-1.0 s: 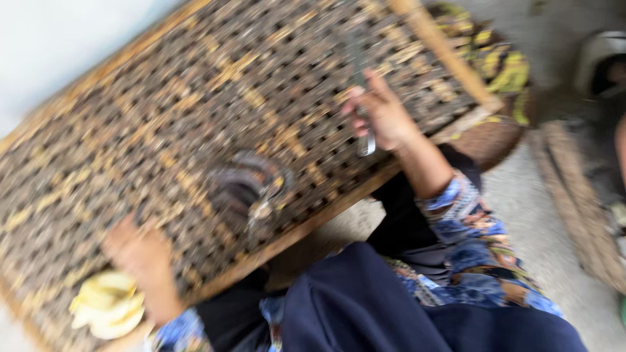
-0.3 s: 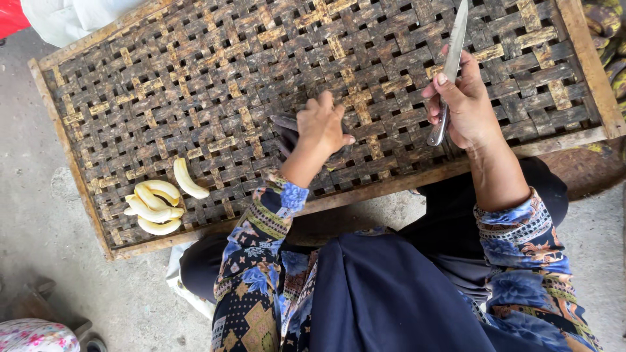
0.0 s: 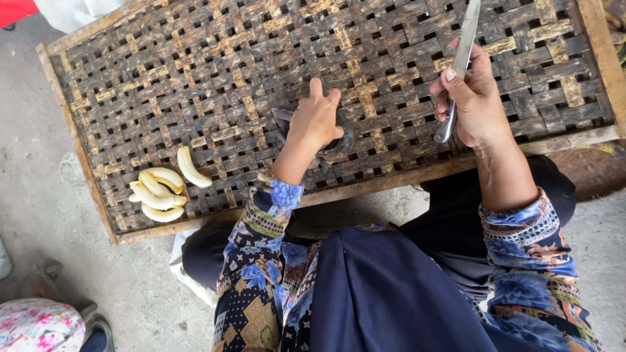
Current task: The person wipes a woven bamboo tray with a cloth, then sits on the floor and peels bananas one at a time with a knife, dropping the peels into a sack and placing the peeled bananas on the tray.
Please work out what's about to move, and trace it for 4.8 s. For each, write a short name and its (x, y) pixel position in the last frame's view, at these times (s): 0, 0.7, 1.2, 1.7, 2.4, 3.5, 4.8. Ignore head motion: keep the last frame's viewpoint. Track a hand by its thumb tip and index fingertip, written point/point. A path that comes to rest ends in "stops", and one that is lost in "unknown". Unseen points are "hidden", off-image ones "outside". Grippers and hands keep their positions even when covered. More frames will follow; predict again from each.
steel knife: (458, 71) (383, 93) (171, 238) (148, 315) (158, 314) (165, 291) (166, 296)
dark-skinned banana: (291, 118) (271, 131) (165, 245) (170, 306) (177, 310) (178, 322) (189, 298)
left hand: (340, 133)/(334, 99) (272, 135)/(254, 109) (182, 236)/(149, 234) (174, 299)/(161, 307) (180, 302)/(160, 314) (184, 311)/(162, 320) (186, 303)/(184, 292)
right hand: (445, 71)/(457, 44) (385, 91)/(373, 73) (188, 240)/(154, 224) (159, 314)/(137, 302) (168, 309)/(168, 299) (179, 301)/(184, 295) (174, 297)/(178, 288)

